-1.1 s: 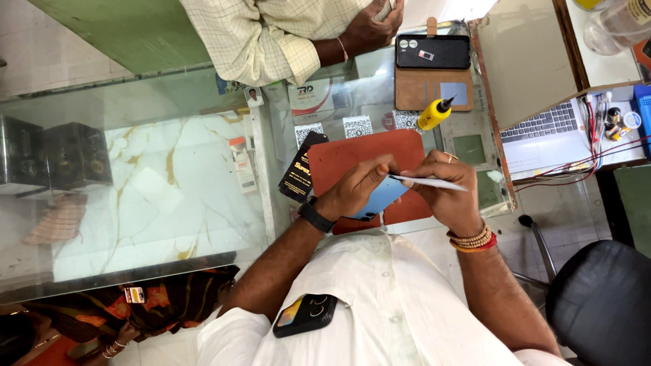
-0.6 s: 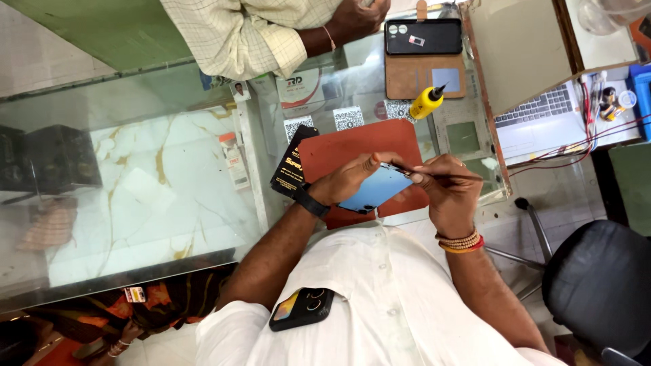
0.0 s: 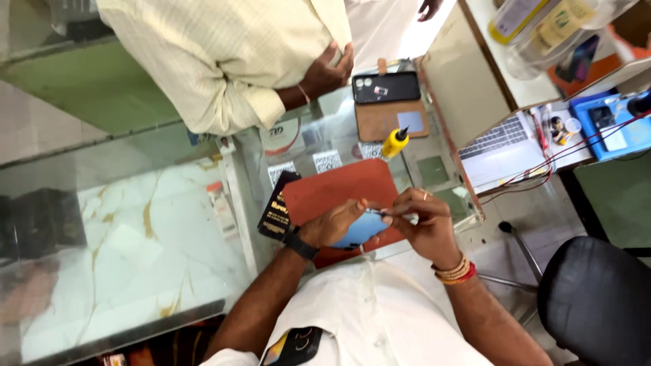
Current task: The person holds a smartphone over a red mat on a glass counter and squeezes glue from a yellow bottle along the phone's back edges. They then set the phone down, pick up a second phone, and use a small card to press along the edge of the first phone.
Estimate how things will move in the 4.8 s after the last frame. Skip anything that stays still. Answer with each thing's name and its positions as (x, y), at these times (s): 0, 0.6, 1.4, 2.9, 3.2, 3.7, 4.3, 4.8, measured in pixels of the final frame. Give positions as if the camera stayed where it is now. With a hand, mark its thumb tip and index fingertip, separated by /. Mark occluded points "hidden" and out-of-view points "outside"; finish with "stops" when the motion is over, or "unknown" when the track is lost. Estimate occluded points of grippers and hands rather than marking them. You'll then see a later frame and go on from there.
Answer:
light blue smartphone: (360, 228) (369, 231) (377, 227) (372, 228) stops
thin card with white and red-black sides: (412, 212) (428, 231) (450, 216) (423, 240) (420, 232) (426, 249) (413, 224) (403, 231)
left hand: (362, 199)/(388, 220) (376, 210)/(386, 215) (363, 232)/(370, 219) (363, 208)/(358, 205) (362, 208)/(355, 211) stops
right hand: (384, 220)/(392, 212) (386, 228)/(388, 217) (408, 222)/(417, 218) (409, 240)/(411, 234) (408, 238)/(413, 233) (406, 243)/(408, 235) (406, 239)/(406, 234) (396, 234)/(396, 229)

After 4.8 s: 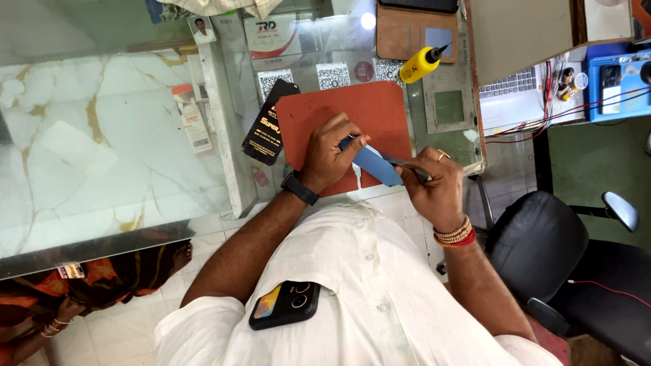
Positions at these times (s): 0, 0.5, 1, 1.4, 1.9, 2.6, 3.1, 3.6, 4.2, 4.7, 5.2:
light blue smartphone: (372, 163) (368, 161) (364, 160) (374, 161) (369, 163) (364, 134) (346, 117) (338, 132) (329, 156) (333, 146) (332, 148)
thin card with white and red-black sides: (409, 166) (391, 150) (377, 134) (413, 166) (412, 196) (414, 156) (403, 136) (395, 170) (416, 149) (415, 170) (401, 178)
left hand: (368, 138)/(360, 139) (362, 134)/(358, 136) (354, 131)/(352, 135) (351, 128)/(362, 127) (337, 128)/(349, 129) (321, 112)/(331, 109) (337, 127)/(332, 100) (319, 143)/(325, 134) (304, 154)/(320, 147) (306, 152)/(321, 142) (300, 155)/(320, 146)
right hand: (400, 168)/(402, 163) (383, 158)/(390, 157) (372, 149)/(376, 147) (402, 165)/(399, 159) (401, 187)/(395, 177) (403, 155)/(405, 149) (390, 127)/(385, 119) (378, 154)/(375, 139) (390, 164)/(389, 157) (376, 156)/(381, 149) (365, 158)/(367, 149)

